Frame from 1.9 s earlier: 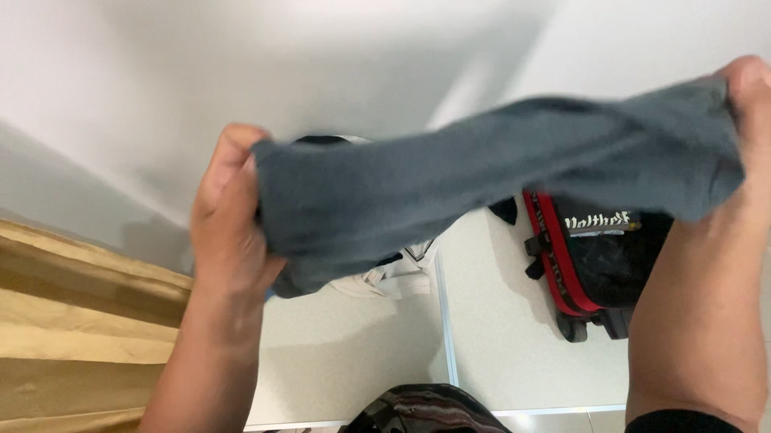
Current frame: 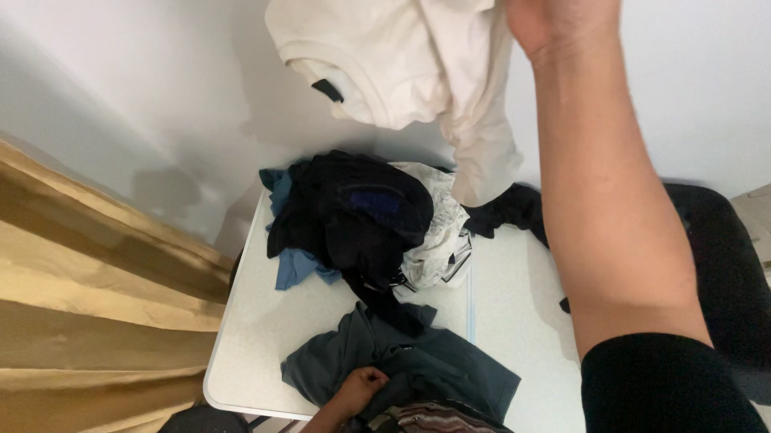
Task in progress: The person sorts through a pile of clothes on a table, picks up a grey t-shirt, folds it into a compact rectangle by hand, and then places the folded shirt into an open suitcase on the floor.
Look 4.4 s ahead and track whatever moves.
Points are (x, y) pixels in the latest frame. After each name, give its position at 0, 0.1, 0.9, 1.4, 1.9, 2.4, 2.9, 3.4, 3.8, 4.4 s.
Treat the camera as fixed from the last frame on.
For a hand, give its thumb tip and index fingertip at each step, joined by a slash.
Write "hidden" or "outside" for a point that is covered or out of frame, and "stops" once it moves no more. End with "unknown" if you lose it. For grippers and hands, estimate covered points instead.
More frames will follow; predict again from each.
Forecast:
plain cream shirt: hidden (383, 83) (375, 147) stops
white shirt with thin dark stripes: (453, 262) (453, 262) (436, 260) (498, 172) (472, 197) (455, 172) (501, 211) stops
dark navy shirt with blue print: (371, 210) (371, 210) (371, 210) (371, 210) (371, 210) (371, 210) (371, 210) (409, 151) (436, 83) (408, 152)
black garment with white stripes: (388, 301) (388, 301) (388, 301) (388, 301) (388, 301) (388, 301) (388, 301) (388, 301) (388, 301) (385, 272)
left hand: (385, 380)/(385, 382) (385, 380)/(386, 382) (383, 380)/(384, 383) (381, 375)/(381, 377) (435, 257)/(423, 220) (333, 123)/(343, 111) (383, 276)/(371, 219) (365, 143)/(369, 123) (395, 16)/outside (368, 278)/(341, 270)

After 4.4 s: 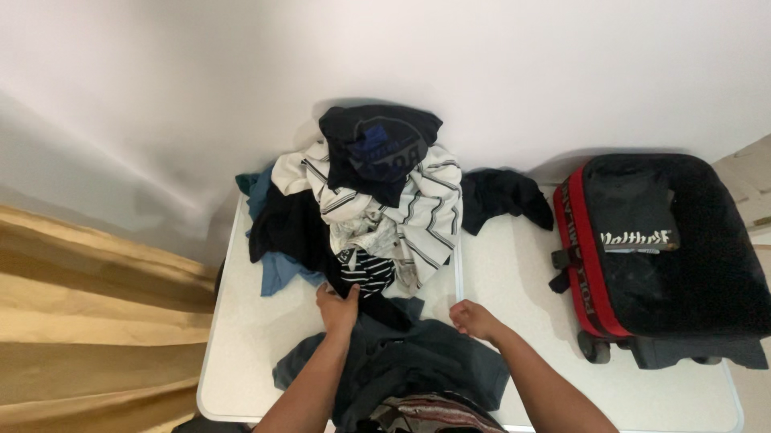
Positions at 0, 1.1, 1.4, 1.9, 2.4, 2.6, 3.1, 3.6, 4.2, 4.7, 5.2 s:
grey t-shirt with red lettering: (395, 363) (395, 363) (395, 363) (395, 363) (395, 363) (395, 363) (395, 363) (395, 363) (396, 367) (408, 317) (483, 351)
black garment with white stripes: (365, 274) (394, 114) (388, 124) (323, 203) stops
white speckled shirt with black logo: (361, 231) (361, 231) (361, 231) (361, 231) (413, 255) (422, 240) (419, 51) (420, 195) (449, 262) stops
left hand: (355, 280)/(328, 275) outside (372, 104)/(366, 85) (395, 303)/(374, 249) (374, 246)/(373, 226) (376, 216)/(377, 203) (328, 34)/outside (363, 215)/(363, 157) (362, 304)/(343, 267) (352, 301)/(343, 288) (368, 274)/(368, 258)
right hand: (449, 314)/(449, 314) (455, 319)/(451, 315) (454, 317)/(450, 316) (452, 320)/(450, 316) (454, 322)/(449, 320) (456, 320)/(450, 319) (456, 319)/(450, 319) (452, 321)/(448, 318) (471, 362)/(480, 347) (515, 296)/(517, 295) (596, 227)/(597, 222)

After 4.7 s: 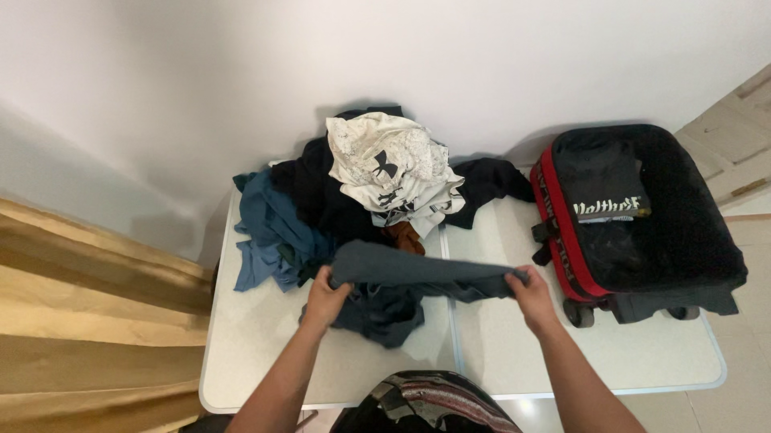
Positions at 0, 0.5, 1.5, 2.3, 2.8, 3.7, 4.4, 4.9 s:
grey t-shirt with red lettering: (398, 283) (443, 271) (450, 308) (446, 247) (403, 204) (442, 256) (431, 198) (428, 201)
left hand: (352, 285)/(343, 273) (361, 249)/(361, 235) (284, 284)/(273, 292) (312, 241)/(312, 216) (140, 146)/(130, 142) (239, 174)/(276, 187) (242, 103)/(257, 110) (242, 104)/(257, 110)
right hand: (508, 276)/(509, 276) (570, 198)/(571, 193) (660, 244)/(656, 243) (693, 174)/(683, 173) (693, 154)/(683, 150) (664, 191)/(652, 203) (700, 148)/(686, 162) (701, 144)/(688, 150)

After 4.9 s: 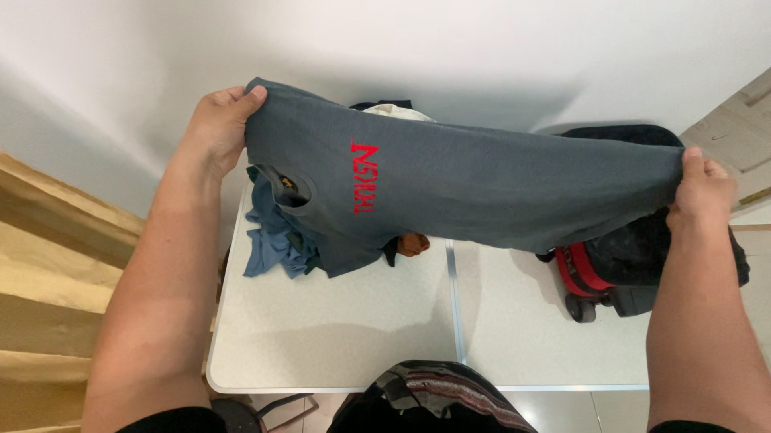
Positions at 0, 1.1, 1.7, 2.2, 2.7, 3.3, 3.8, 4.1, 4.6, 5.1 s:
grey t-shirt with red lettering: (446, 184) (436, 213) (438, 219) (439, 225) (435, 233) (422, 234) (425, 244) (422, 247) (427, 221) (398, 192)
left hand: (260, 88)/(272, 95) (253, 159)/(265, 161) (260, 162)/(272, 164) (262, 169)/(268, 170) (263, 182)/(272, 184) (250, 179)/(262, 177) (264, 219)/(266, 220) (256, 225)/(260, 228) (242, 167)/(236, 156) (163, 191)/(153, 178)
right hand: (699, 150)/(686, 156) (641, 156)/(637, 163) (638, 161)/(627, 168) (635, 164)/(631, 172) (624, 176)/(622, 185) (592, 198)/(588, 198) (598, 202)/(592, 203) (590, 207)/(585, 211) (612, 167)/(609, 171) (648, 183)/(645, 165)

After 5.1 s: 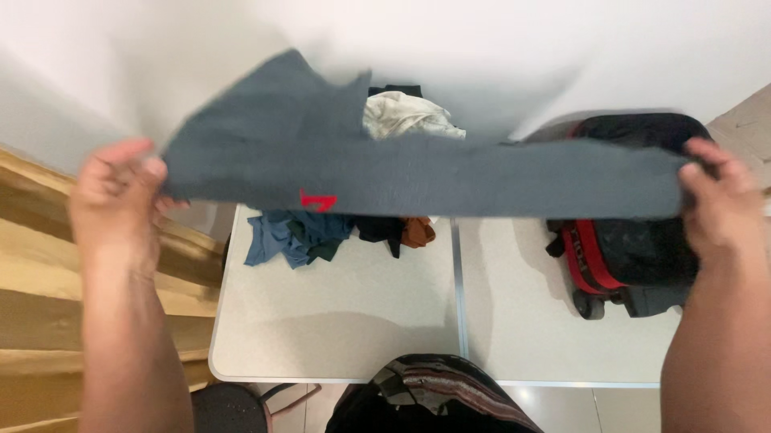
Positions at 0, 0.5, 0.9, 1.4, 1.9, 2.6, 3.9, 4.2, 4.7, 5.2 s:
grey t-shirt with red lettering: (410, 172) (406, 273) (405, 288) (404, 299) (406, 309) (404, 277) (406, 278) (404, 278) (404, 285) (412, 276)
left hand: (157, 165)/(146, 150) (269, 300)/(269, 293) (276, 323)/(271, 324) (272, 336)/(267, 333) (287, 266)/(284, 238) (288, 219)/(284, 207) (272, 317)/(267, 314) (269, 320)/(265, 313) (270, 332)/(263, 319) (285, 327)/(287, 319)
right hand: (683, 167)/(682, 148) (545, 298)/(540, 300) (546, 315)/(545, 315) (536, 334)/(547, 329) (525, 268)/(538, 252) (545, 214)/(547, 207) (541, 295)/(550, 292) (538, 312)/(547, 307) (548, 315)/(558, 312) (351, 257)/(351, 255)

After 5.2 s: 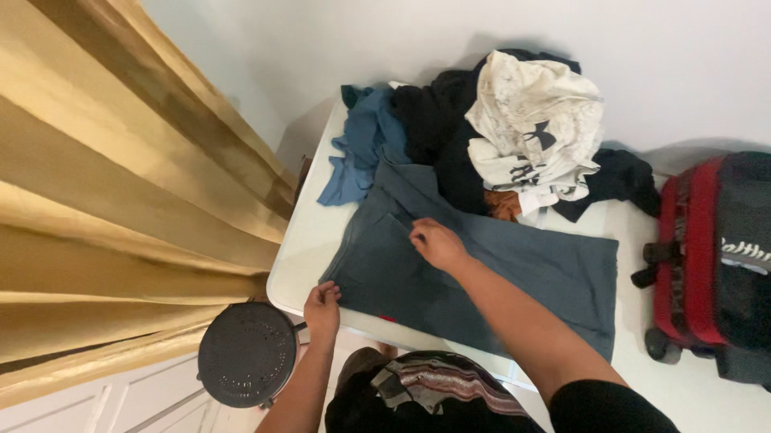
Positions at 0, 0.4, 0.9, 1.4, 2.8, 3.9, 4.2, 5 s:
grey t-shirt with red lettering: (472, 277) (460, 262) (463, 267) (459, 270) (461, 279) (467, 280) (471, 275) (463, 297)
left hand: (328, 289)/(332, 282) (326, 294)/(329, 289) (321, 288)/(326, 288) (324, 289)/(316, 287) (352, 298)/(349, 287) (384, 167)/(385, 157) (381, 179)/(381, 167) (360, 233)/(335, 231)
right hand: (417, 241)/(417, 238) (392, 228)/(386, 223) (408, 274)/(392, 261) (434, 330)/(416, 314) (579, 346)/(594, 332) (604, 262)/(610, 253) (615, 267)/(615, 245) (590, 323)/(591, 303)

